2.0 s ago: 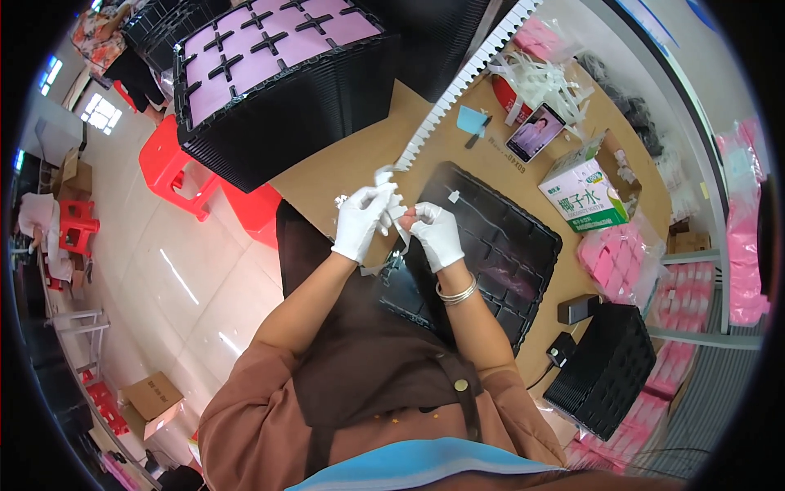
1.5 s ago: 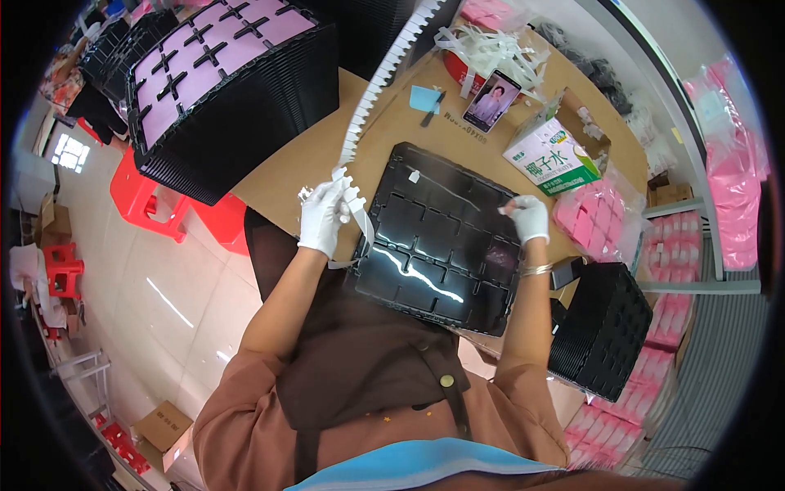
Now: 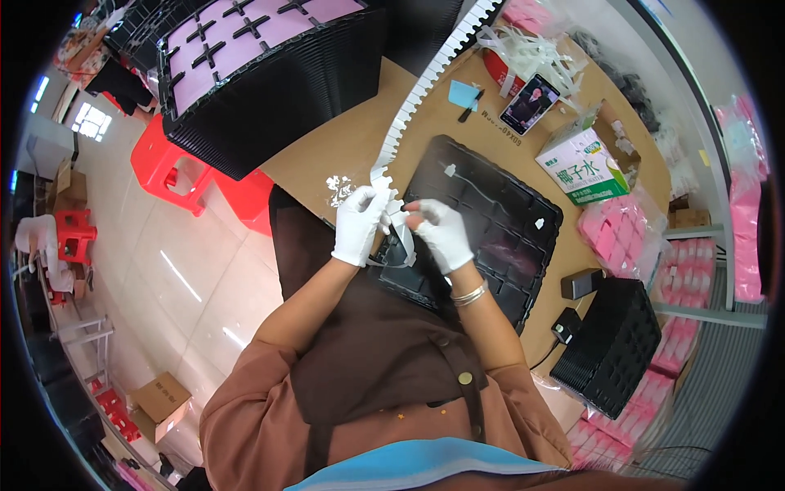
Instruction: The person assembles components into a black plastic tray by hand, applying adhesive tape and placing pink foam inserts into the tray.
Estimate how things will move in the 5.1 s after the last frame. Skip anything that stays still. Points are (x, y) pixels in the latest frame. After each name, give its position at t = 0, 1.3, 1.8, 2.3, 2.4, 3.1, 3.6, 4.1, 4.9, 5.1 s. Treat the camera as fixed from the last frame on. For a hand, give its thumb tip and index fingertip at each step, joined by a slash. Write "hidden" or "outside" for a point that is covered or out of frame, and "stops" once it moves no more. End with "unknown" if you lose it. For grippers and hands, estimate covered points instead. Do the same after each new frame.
white adhesive tab strip: (408, 110) (416, 128) (430, 115) (430, 117) (428, 118) (422, 124) (426, 114) (425, 117) (414, 146) (416, 143)
left hand: (385, 193)/(389, 196) (393, 207)/(396, 209) (394, 215)/(396, 221) (395, 217)/(400, 221) (395, 217)/(400, 221) (396, 218)/(401, 221) (401, 220)/(406, 222) stops
right hand: (409, 220)/(411, 213) (521, 287)/(522, 286) (540, 226)/(540, 226) (539, 229)/(540, 227) (539, 229)/(541, 227) (491, 192)/(489, 188) (461, 172)/(458, 172) (464, 173)/(460, 173) (420, 266)/(415, 262) (418, 262)/(417, 263)

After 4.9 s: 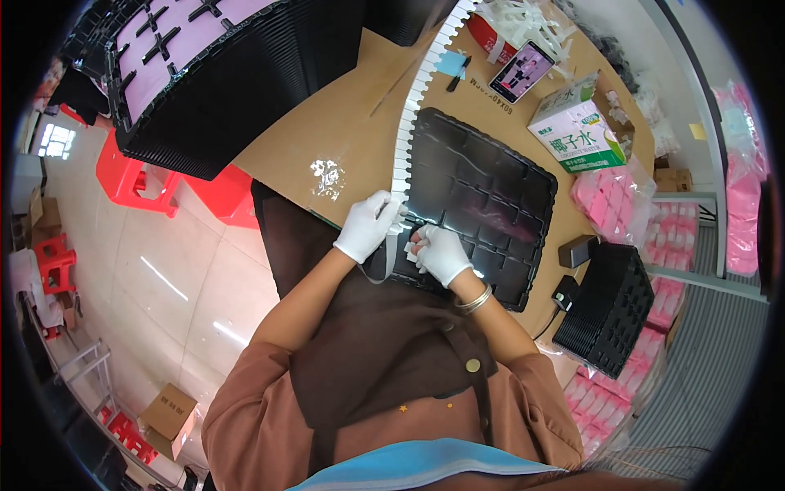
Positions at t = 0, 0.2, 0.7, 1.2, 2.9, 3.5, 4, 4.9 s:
white adhesive tab strip: (407, 123) (409, 120) (419, 88) (391, 47) (467, 89) stops
pink foam insert sheet: hidden hidden hidden (610, 181) (480, 214) (477, 212) (477, 212) (471, 218)
left hand: (396, 203)/(396, 208) (396, 204)/(397, 207) (386, 203)/(390, 204) (294, 176)/(297, 177) (445, 195)/(440, 161) (431, 165)/(418, 139) (458, 177)/(457, 146) (375, 242)/(361, 217)
right hand: (419, 248)/(413, 244) (416, 244)/(414, 244) (597, 135)/(596, 126) (597, 184)/(598, 180) (530, 229)/(535, 220) (558, 226)/(564, 220) (533, 185)/(533, 177) (544, 256)/(540, 254)

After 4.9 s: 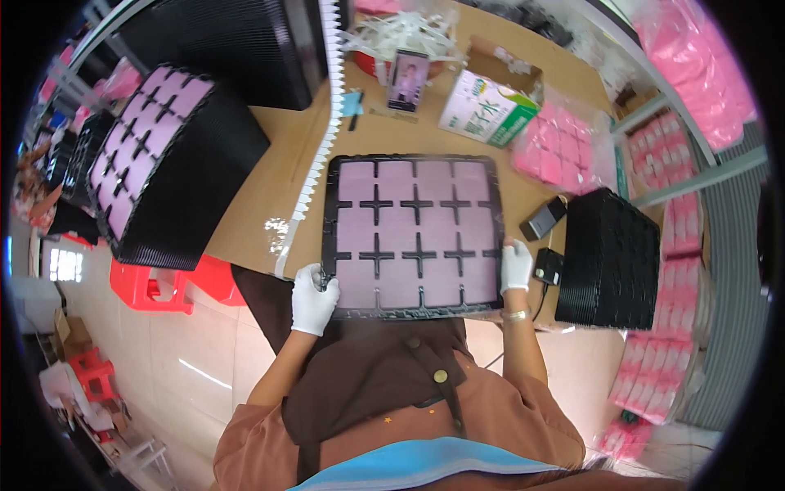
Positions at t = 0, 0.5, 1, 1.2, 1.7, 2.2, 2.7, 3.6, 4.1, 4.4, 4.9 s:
white adhesive tab strip: (330, 135) (330, 135) (342, 87) (316, 97) (292, 140) (258, 157) (257, 154) (240, 176) (291, 147) (274, 148) (285, 149)
black plastic tray: (413, 236) (142, 139) (154, 134) (151, 140) stops
pink foam insert sheet: (413, 234) (142, 136) (154, 133) (150, 140) stops
left hand: (333, 283)/(316, 265) (101, 252)/(95, 241) (118, 221)/(117, 218) (106, 229)/(89, 227) (313, 199)/(318, 199) (293, 200)/(301, 199) (279, 214)/(289, 211) (276, 219)/(286, 219) (311, 215)/(320, 214) (314, 208)/(320, 205) (327, 211)/(334, 212)
right hand: (508, 242)/(507, 242) (371, 165)/(373, 153) (347, 102)/(345, 101) (335, 102)/(330, 99) (351, 138)/(354, 123) (326, 226)/(328, 224) (372, 180)/(374, 172) (370, 267)/(368, 265) (348, 244)/(347, 239) (433, 199)/(433, 195) (428, 193)/(430, 178)

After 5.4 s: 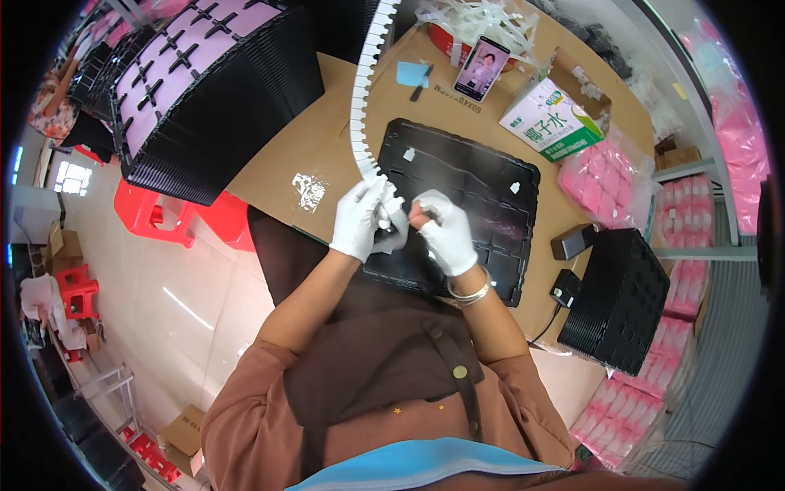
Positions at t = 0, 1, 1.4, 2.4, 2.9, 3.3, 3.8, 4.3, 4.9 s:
white adhesive tab strip: (358, 117) (366, 107) (367, 101) (391, 63) (374, 92) (375, 95) (380, 79) (398, 38) (405, 37)
left hand: (379, 183)/(385, 181) (371, 192)/(377, 199) (370, 198)/(375, 206) (380, 199)/(386, 206) (370, 199)/(376, 204) (372, 203)/(377, 210) (375, 199)/(382, 205) (380, 194)/(386, 205) (384, 194)/(391, 198)
right hand: (420, 223)/(420, 217) (527, 205)/(523, 202) (517, 187)/(517, 187) (522, 182)/(522, 184) (516, 185)/(519, 186) (521, 203)/(520, 202) (419, 151)/(422, 151) (422, 156)/(426, 153) (422, 149)/(425, 149)

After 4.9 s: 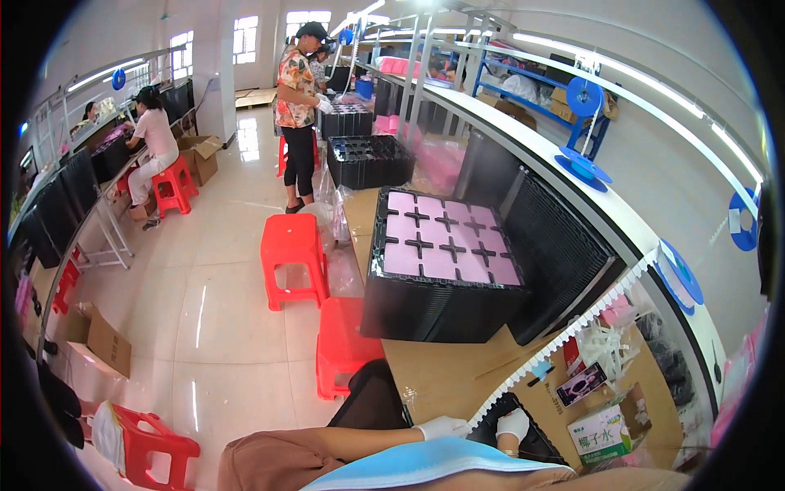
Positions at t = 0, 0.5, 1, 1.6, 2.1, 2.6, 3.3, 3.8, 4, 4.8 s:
white adhesive tab strip: (558, 341) (555, 345) (554, 344) (529, 371) stops
left hand: (468, 430)/(466, 435) (468, 428)/(467, 433) (467, 427)/(466, 431) (457, 452)/(464, 466) (438, 446)/(449, 466) (438, 447)/(446, 442) (434, 452)/(445, 445) (434, 454)/(445, 444) (432, 455)/(444, 444) (465, 436)/(472, 426)
right hand: (507, 418)/(508, 419) (500, 438)/(500, 438) (463, 452)/(461, 452) (440, 437)/(431, 437) (456, 454)/(451, 461) (456, 466)/(454, 463) (447, 470)/(446, 466) (537, 454)/(539, 450) (640, 424)/(643, 419) outside/(609, 489)

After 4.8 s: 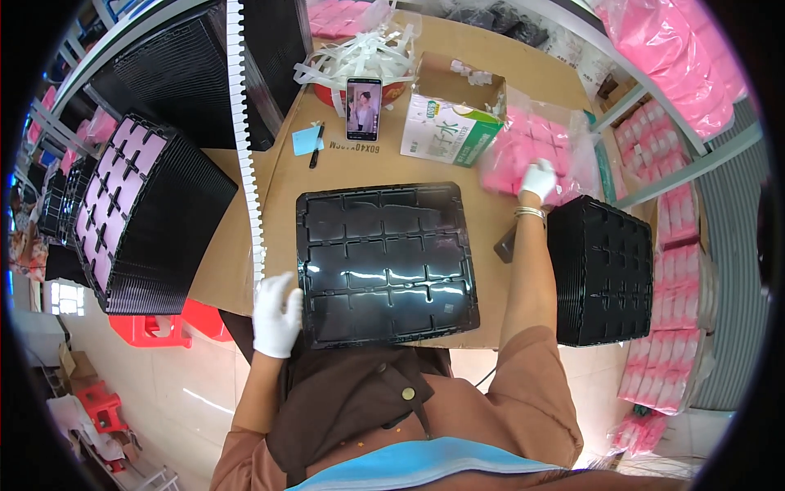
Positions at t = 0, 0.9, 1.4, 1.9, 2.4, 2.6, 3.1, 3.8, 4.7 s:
black plastic tray: (386, 264) (386, 264) (386, 264) (386, 264) (386, 264) (386, 264) (386, 264) (312, 254) (109, 197)
pink foam insert sheet: (521, 157) (398, 282) (388, 265) (377, 263) (377, 263) (377, 263) (377, 263) (311, 258) (106, 197)
left hand: (295, 293)/(290, 278) (312, 252)/(313, 251) (323, 245)/(311, 229) (301, 244)/(287, 227) (349, 243)/(337, 216) (343, 239)/(333, 213) (327, 352)/(330, 331) (234, 353)/(213, 327) (98, 274)/(103, 269)
right hand: (534, 167)/(531, 162) (462, 253)/(476, 242) (464, 217)/(468, 205) (462, 216)/(474, 201) (447, 202)/(446, 194) (433, 205)/(431, 198) (447, 310)/(445, 309) (613, 317)/(614, 321) (613, 313)/(612, 307)

